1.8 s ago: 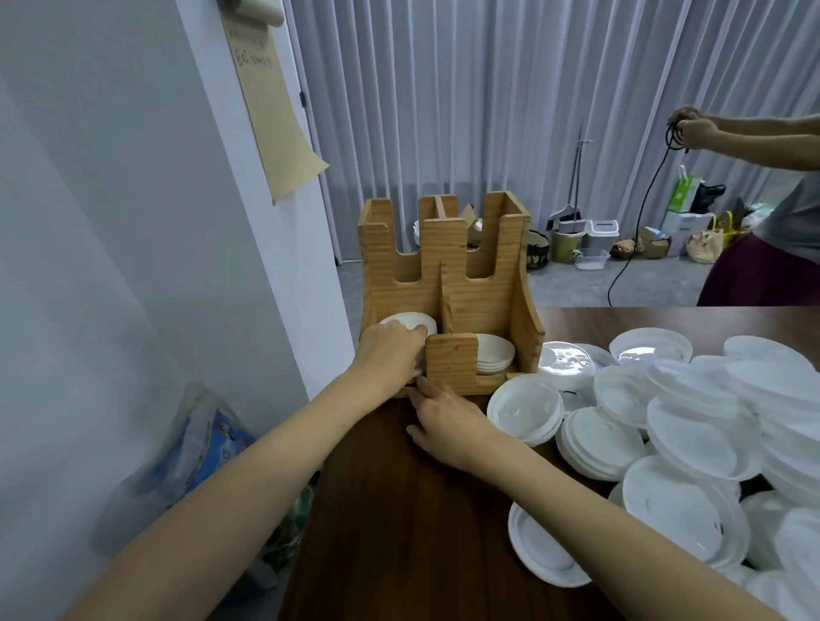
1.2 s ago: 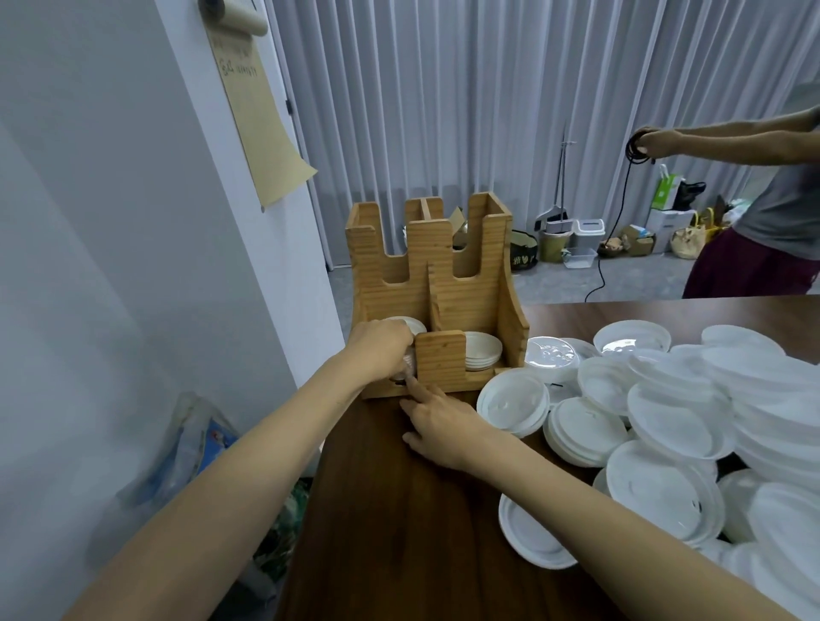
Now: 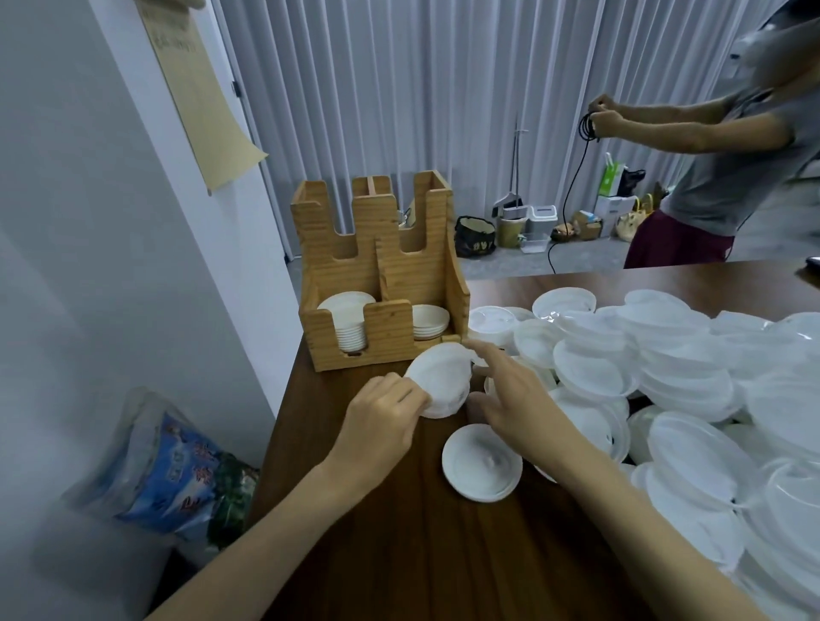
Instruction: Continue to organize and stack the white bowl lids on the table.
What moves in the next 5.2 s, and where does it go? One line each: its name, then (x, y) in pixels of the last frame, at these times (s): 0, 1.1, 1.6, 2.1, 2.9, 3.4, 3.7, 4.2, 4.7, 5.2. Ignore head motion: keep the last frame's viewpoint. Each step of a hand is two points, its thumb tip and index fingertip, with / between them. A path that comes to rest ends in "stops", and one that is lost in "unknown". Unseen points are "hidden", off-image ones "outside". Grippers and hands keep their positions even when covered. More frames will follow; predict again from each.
white plastic lid: (439, 374) (342, 427) (342, 427) hidden hidden hidden hidden hidden hidden hidden
white plastic lid: (443, 406) (440, 361) (377, 391) (352, 426) (348, 432) (383, 415) (392, 422) stops
white plastic lid: (586, 425) (586, 425) (586, 425) (586, 425) (586, 425) (586, 425) (586, 425) (575, 421) (449, 381) (382, 374)
left hand: (421, 409)/(426, 406) (422, 408)/(429, 408) (374, 436)/(382, 409) (354, 449)/(368, 432) (365, 456)/(372, 442) (406, 431)/(405, 420) (490, 397)/(496, 380) (525, 370)/(563, 360) (431, 414)/(436, 400) (381, 415)/(386, 392)
right hand: (467, 394)/(455, 343) (456, 437)/(449, 409) (421, 382)/(407, 379) (378, 449)/(392, 385) (378, 449)/(384, 388) (474, 416)/(469, 403) (561, 394)/(565, 377) (630, 436)/(609, 422) (470, 418)/(479, 378) (416, 396)/(421, 365)

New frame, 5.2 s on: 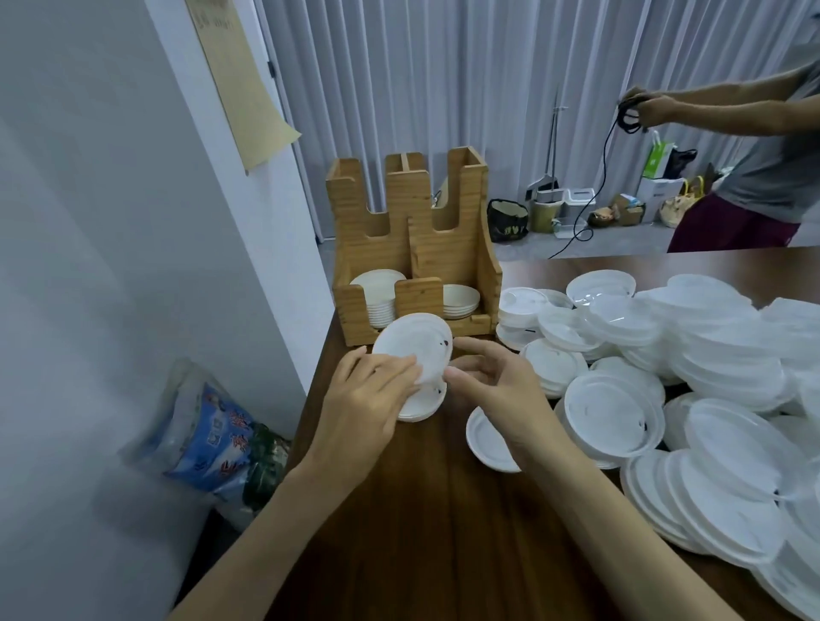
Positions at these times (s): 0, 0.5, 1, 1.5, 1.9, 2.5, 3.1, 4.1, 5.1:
white plastic lid: (413, 348) (407, 380) (408, 381) (409, 384) (421, 381) (422, 396) (423, 413) hidden hidden
white plastic lid: (609, 414) (609, 414) (609, 414) (609, 414) (611, 419) (480, 375) (418, 360) (423, 383) (421, 374)
left hand: (410, 388)/(415, 366) (391, 414)/(407, 399) (387, 411)/(411, 401) (417, 427)/(413, 407) (453, 411)/(441, 409) (448, 368)/(454, 347) (393, 349)/(391, 323) (435, 406)/(440, 396) (427, 422)/(433, 397)
right hand: (446, 370)/(451, 341) (444, 392)/(433, 382) (442, 386)/(427, 358) (454, 395)/(432, 358) (557, 408)/(563, 391) (452, 419)/(437, 408) (436, 366)/(430, 331) (463, 389)/(453, 359) (472, 379)/(458, 359)

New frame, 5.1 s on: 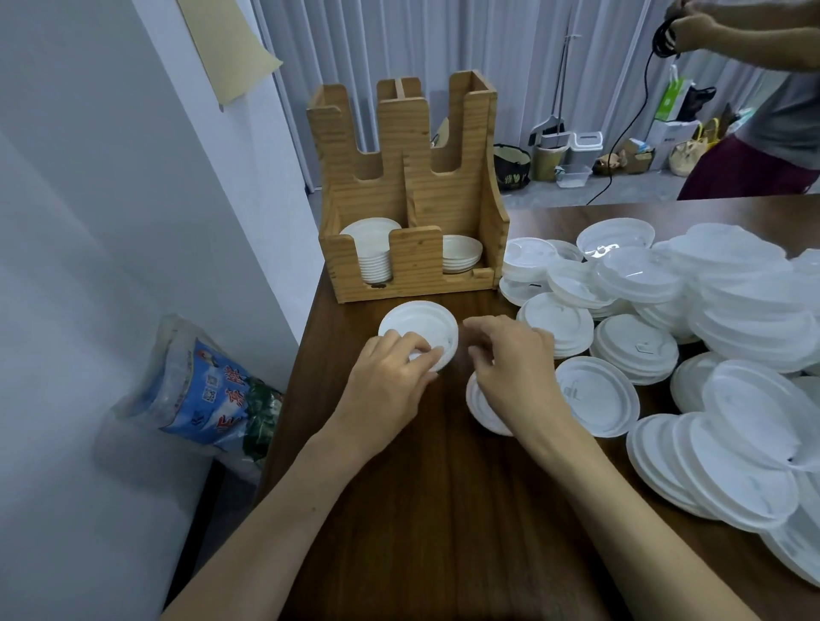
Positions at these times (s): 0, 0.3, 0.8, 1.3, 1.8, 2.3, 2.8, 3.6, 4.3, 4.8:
white plastic lid: (596, 396) (590, 388) (585, 377) (500, 366) (489, 355) (494, 356) (505, 393) (506, 394) (506, 394) hidden
white plastic lid: (557, 319) (557, 319) (557, 319) (557, 319) (557, 319) (557, 319) (557, 319) (557, 319) (540, 301) (505, 389)
left hand: (425, 382)/(432, 357) (450, 371)/(470, 348) (448, 388)/(477, 384) (469, 368)/(465, 340) (505, 398)/(500, 386) (476, 388)/(483, 377) (481, 417)/(496, 414) (536, 335)/(536, 328) (516, 326)/(520, 319) (488, 426)/(498, 415)
right hand: (474, 338)/(459, 317) (560, 385)/(543, 359) (584, 393)/(569, 371) (544, 359)/(544, 366) (522, 337)/(507, 320) (547, 327)/(539, 352) (540, 368)/(529, 380) (531, 388)/(518, 370) (535, 370)/(527, 390) (544, 370)/(528, 388)

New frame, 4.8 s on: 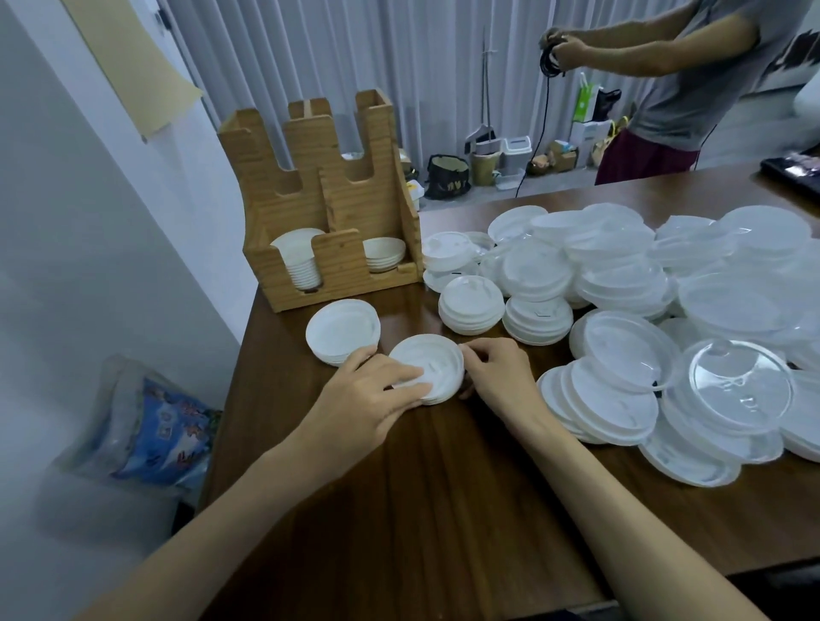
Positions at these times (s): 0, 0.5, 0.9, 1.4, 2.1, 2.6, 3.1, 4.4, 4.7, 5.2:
white plastic lid: (471, 298) (471, 298) (471, 298) (463, 297) (428, 307) (422, 359) (421, 362) stops
white plastic lid: hidden hidden hidden hidden hidden (470, 306) (470, 306) (476, 303) (466, 288) (451, 287)
left hand: (410, 398)/(423, 389) (411, 398)/(426, 386) (426, 403)/(423, 394) (427, 375)/(427, 365) (414, 300)/(428, 306) (421, 379)/(423, 377) (444, 380)/(438, 384) (495, 320)/(486, 277) (473, 298)/(473, 279) (447, 268)/(450, 259)
right hand: (461, 344)/(451, 363) (451, 337)/(454, 372) (450, 353)/(443, 361) (436, 306)/(464, 265) (394, 355)/(436, 245) (401, 412)/(449, 294) (411, 398)/(452, 300) (400, 387)/(426, 325) (437, 348)/(446, 322) (471, 311)/(484, 267)

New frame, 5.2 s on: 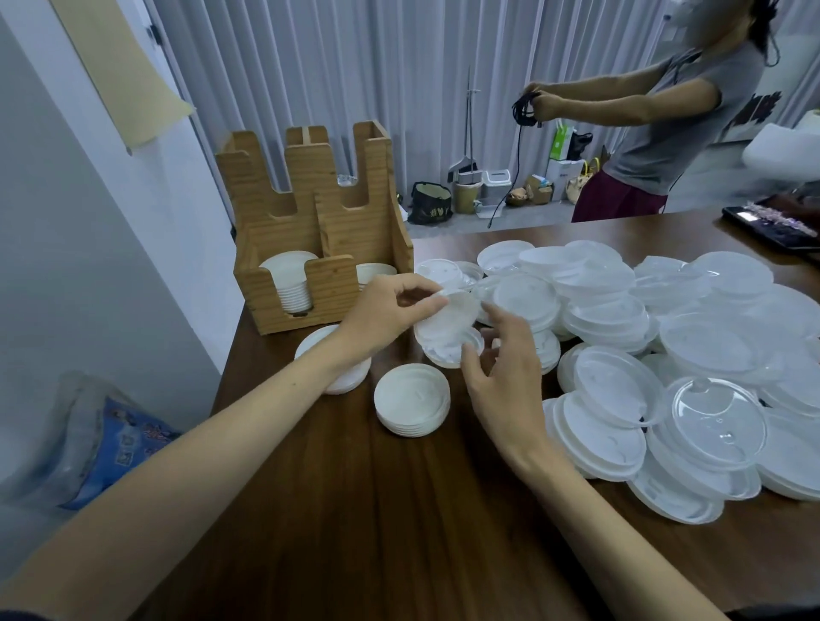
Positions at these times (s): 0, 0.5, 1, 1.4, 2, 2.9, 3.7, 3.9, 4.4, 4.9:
white plastic lid: (447, 318) (435, 335) (416, 341) (412, 388) (411, 395) (408, 391) hidden hidden hidden hidden
white plastic lid: (454, 348) (454, 348) (454, 348) (454, 348) (454, 348) (417, 322) (408, 382) stops
left hand: (443, 299)/(446, 290) (421, 311)/(413, 282) (411, 372)/(421, 358) (400, 413)/(413, 401) (406, 427)/(418, 410) (376, 359)/(387, 312) (405, 410)/(406, 403) (410, 409)/(409, 406) (403, 408)/(414, 392) (403, 410)/(414, 395)
right hand: (466, 342)/(479, 299) (458, 325)/(459, 306) (464, 319)/(445, 336) (453, 363)/(452, 391) (433, 374)/(430, 384) (440, 348)/(440, 340) (394, 439)/(446, 318) stops

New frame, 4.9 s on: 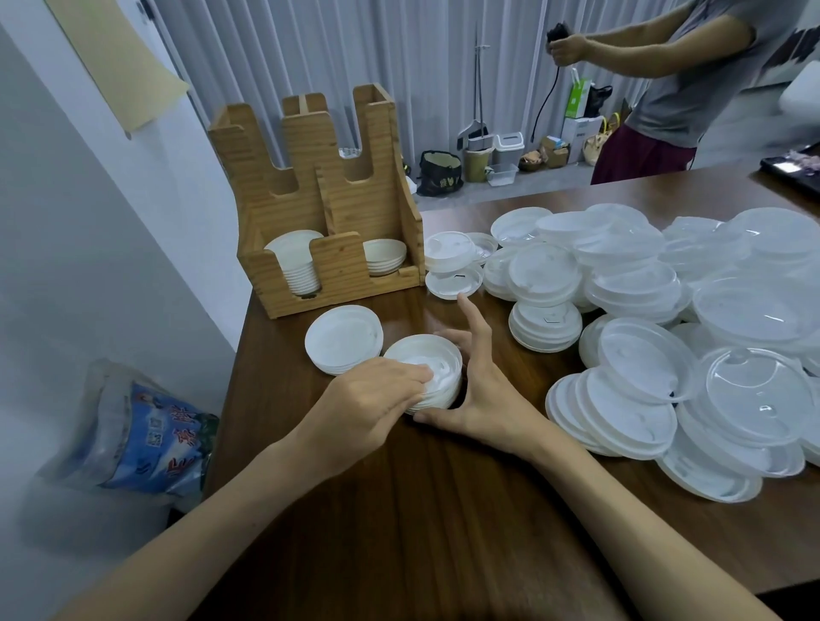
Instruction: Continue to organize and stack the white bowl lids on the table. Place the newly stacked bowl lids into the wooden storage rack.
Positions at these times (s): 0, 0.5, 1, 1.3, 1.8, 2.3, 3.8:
stack of small white lids: (424, 373) (423, 374) (416, 336) (406, 297) (367, 197) (372, 208) (380, 232)
left hand: (417, 392)/(428, 375) (433, 412)/(427, 390) (421, 374)/(425, 352) (404, 338)/(417, 312) (375, 231)/(371, 211) (386, 215)/(379, 196) (387, 198)/(392, 208)
right hand: (411, 415)/(459, 296) (438, 412)/(437, 313) (423, 334)/(425, 315) (410, 305)/(424, 281) (407, 202)/(406, 206) (400, 286)/(393, 285) (419, 276)/(418, 278)

